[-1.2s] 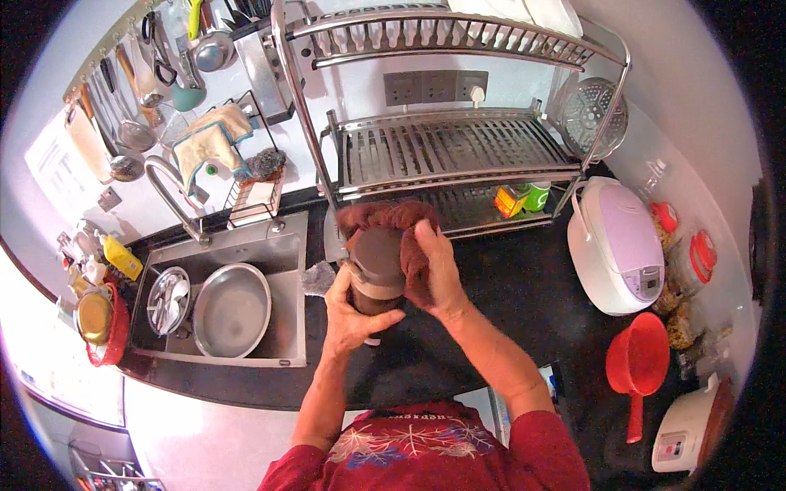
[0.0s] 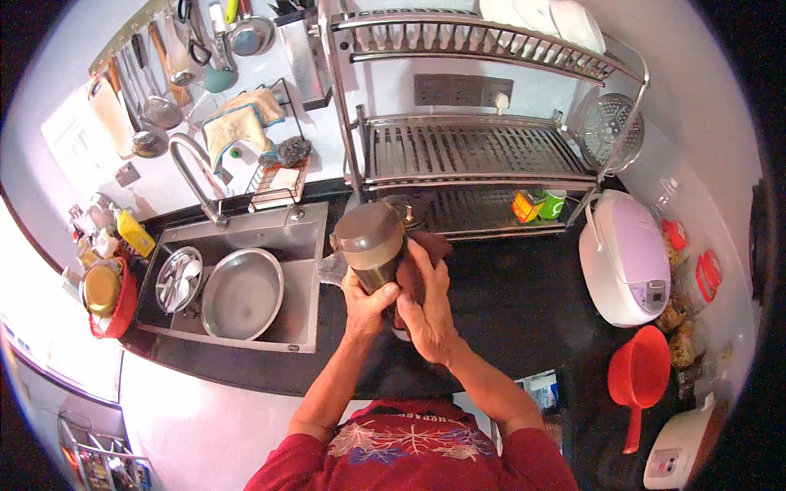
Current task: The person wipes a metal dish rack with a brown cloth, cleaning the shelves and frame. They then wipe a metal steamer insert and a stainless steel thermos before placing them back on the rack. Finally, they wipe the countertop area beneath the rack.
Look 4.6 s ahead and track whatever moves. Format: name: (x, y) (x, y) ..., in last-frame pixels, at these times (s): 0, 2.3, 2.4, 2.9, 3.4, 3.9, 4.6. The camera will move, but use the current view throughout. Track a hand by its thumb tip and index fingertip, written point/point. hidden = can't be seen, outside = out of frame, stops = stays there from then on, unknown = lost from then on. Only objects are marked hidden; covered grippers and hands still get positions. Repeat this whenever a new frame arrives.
brown cloth: (424, 258) (546, 132) (549, 133) (484, 138) (528, 130) (406, 129) (492, 151)
steel thermos with brown lid: (376, 264) (437, 253) (434, 256) (423, 264) (446, 246) stops
left hand: (394, 284)/(379, 250) (448, 278)/(413, 249) (446, 281)/(412, 253) (436, 285)/(411, 263) (387, 243)/(368, 218) (417, 177)/(392, 159) (412, 176)/(394, 160)
right hand: (399, 293)/(416, 243) (530, 139)/(538, 135) (528, 135)/(536, 132) (479, 160)/(474, 149) (515, 144)/(517, 141) (391, 148)/(387, 143) (503, 170)/(498, 169)

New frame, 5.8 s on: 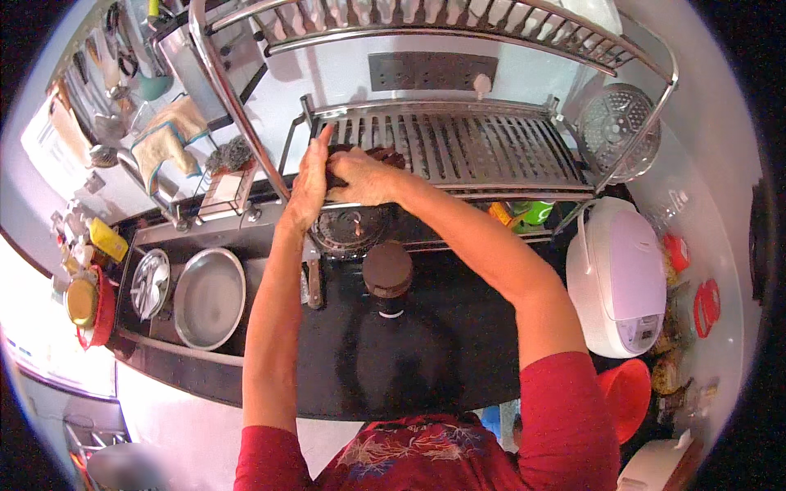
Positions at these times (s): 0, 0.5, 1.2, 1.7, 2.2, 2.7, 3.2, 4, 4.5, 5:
brown cloth: (365, 160) (475, 159) (557, 210) (509, 167) (536, 114) (495, 154) (633, 190) (652, 215) (671, 318) (562, 367)
perforated metal steamer insert: (618, 133) (618, 133) (618, 133) (618, 133) (618, 133) (618, 133) (623, 129) (644, 146) (652, 223) (479, 300)
left hand: (311, 143)/(330, 128) (371, 184)/(352, 159) (370, 193)/(352, 163) (371, 199)/(353, 165) (379, 206)/(361, 168) (374, 202)/(355, 167) (373, 201)/(355, 166) (372, 197)/(353, 164) (366, 184)/(356, 148) (406, 319)/(420, 296)
right hand: (325, 194)/(327, 179) (481, 180)/(488, 174) (564, 184)/(569, 183) (512, 169)/(517, 170) (513, 120)/(525, 115) (505, 169)/(498, 166) (653, 150)/(640, 159) (665, 168)/(663, 176) (697, 263)/(694, 254) (615, 331)/(601, 327)

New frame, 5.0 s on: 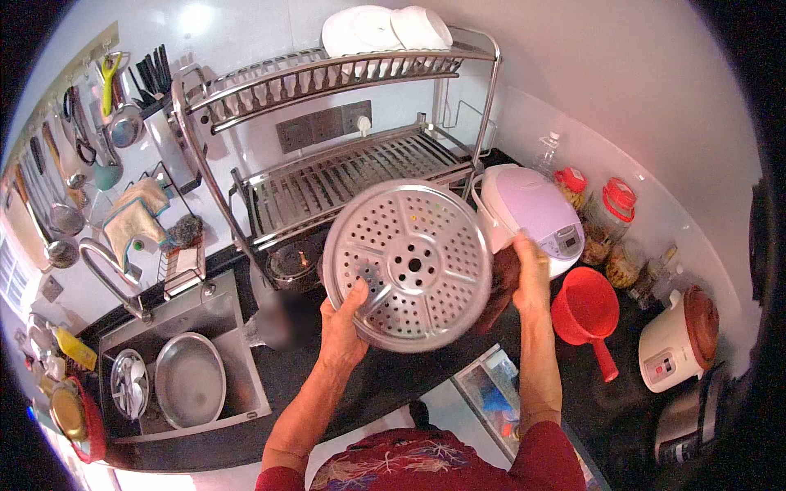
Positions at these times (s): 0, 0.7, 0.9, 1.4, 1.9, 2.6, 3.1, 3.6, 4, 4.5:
brown cloth: (500, 282) (437, 228) (368, 278) (415, 235) (371, 270) (406, 217) (417, 315) (460, 216) (352, 299) (454, 241)
perforated metal steamer insert: (410, 264) (412, 311) (391, 295) (392, 297) (394, 278) (396, 297) (392, 265) (390, 269) (378, 260) (393, 280)
left hand: (361, 284)/(366, 271) (382, 335)/(389, 324) (347, 324)/(363, 311) (343, 325)/(349, 308) (338, 313)/(348, 295) (350, 320)/(354, 307) (357, 321)/(346, 295) (322, 284)/(335, 276) (322, 301)/(341, 285) (342, 321)/(346, 307)
right hand: (522, 235)/(511, 241) (437, 224)/(448, 217) (366, 311)/(374, 281) (412, 250)/(430, 228) (365, 307)/(370, 270) (405, 224)/(418, 202) (436, 291)/(430, 279) (454, 222)/(468, 203) (348, 335)/(353, 304) (456, 240)/(461, 228)

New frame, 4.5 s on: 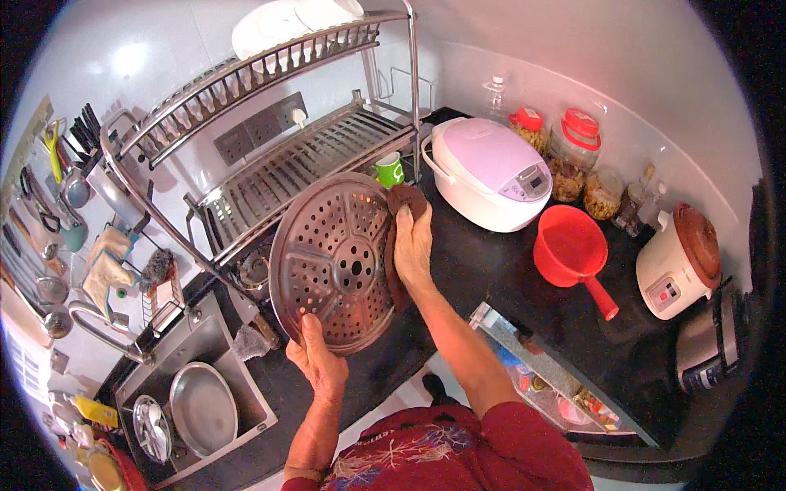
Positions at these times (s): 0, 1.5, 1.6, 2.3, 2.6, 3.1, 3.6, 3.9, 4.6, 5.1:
brown cloth: (404, 209) (389, 317) (383, 313) (316, 272) (339, 213) (393, 211) (376, 206) (284, 274) (372, 262) (312, 282)
perforated metal steamer insert: (345, 264) (393, 268) (391, 266) (390, 274) (376, 278) (349, 268) (369, 269) (353, 267) (310, 281) (355, 290)
left hand: (303, 317)/(308, 302) (354, 282)/(383, 269) (345, 285)/(381, 273) (309, 300)/(339, 279) (313, 302)/(332, 282) (293, 304)/(302, 279) (306, 300)/(324, 276) (272, 313)/(299, 277) (247, 328)/(269, 295) (300, 323)/(305, 299)
right hand: (405, 208)/(409, 194) (393, 334)/(392, 305) (390, 339)/(387, 305) (328, 286)/(311, 264) (336, 244)/(328, 216) (394, 221)/(401, 196) (374, 220)/(376, 190) (297, 302)/(274, 275) (379, 289)/(373, 260) (310, 285)/(287, 264)

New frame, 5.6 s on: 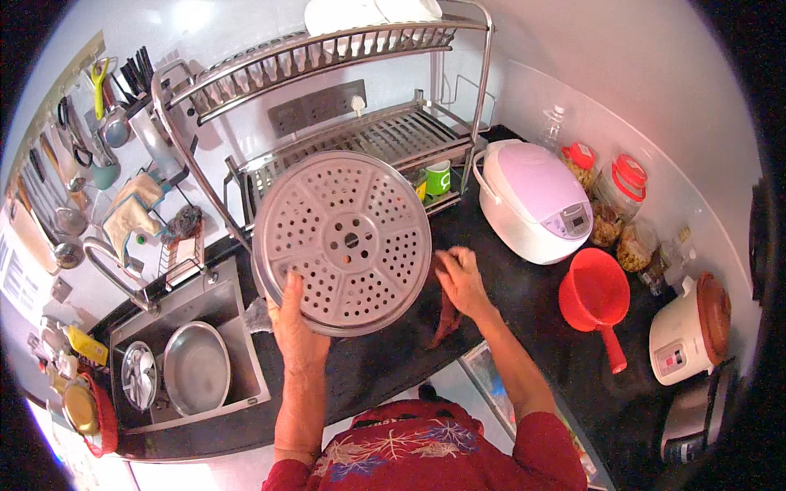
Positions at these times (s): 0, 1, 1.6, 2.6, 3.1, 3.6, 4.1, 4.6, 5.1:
steel thermos with brown lid: (325, 259) (325, 259) (325, 259) (325, 259) (329, 274) (389, 134) (400, 103) (406, 95) (408, 80)
perforated metal steamer insert: (345, 242) (523, 104) (480, 83) (469, 87) stops
left hand: (296, 279)/(282, 256) (374, 236)/(379, 231) (304, 275)/(310, 279) (307, 300)/(287, 286) (327, 308)/(316, 281) (328, 293)/(329, 288) (319, 301)/(318, 297) (312, 300)/(313, 298) (308, 305)/(309, 303)
right hand: (437, 273)/(442, 245) (526, 157)/(519, 162) (495, 107)/(493, 118) (463, 142)/(465, 135) (336, 307)/(345, 261) (381, 158)/(392, 144) (387, 110)/(397, 112) (392, 101)/(405, 101) (398, 96)/(421, 85)

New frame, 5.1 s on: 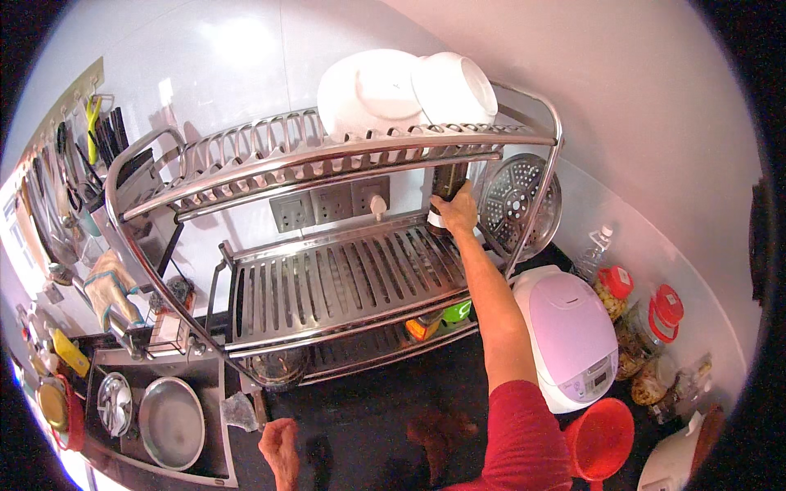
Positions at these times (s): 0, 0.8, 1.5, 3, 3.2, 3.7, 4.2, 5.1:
glass with orange print: (424, 325) (424, 325) (424, 317) (363, 429) (357, 430) (355, 435) (313, 439) (277, 439)
green mug: (457, 312) (457, 312) (457, 312) (457, 312) (457, 312) (457, 312) (452, 308) (418, 366)
left hand: (290, 425)/(292, 423) (296, 426)/(298, 424) (332, 434)/(331, 426) (374, 456)/(350, 415) (372, 449)/(346, 413) (371, 452)/(347, 418) (336, 450)/(305, 426) (298, 446)/(265, 429)
right hand: (434, 199)/(463, 188) (431, 204)/(466, 184) (415, 330)/(444, 300) (359, 443)/(375, 418) (358, 445)/(372, 420) (418, 409)/(426, 388) (440, 299)/(482, 284) (423, 370)/(444, 344)

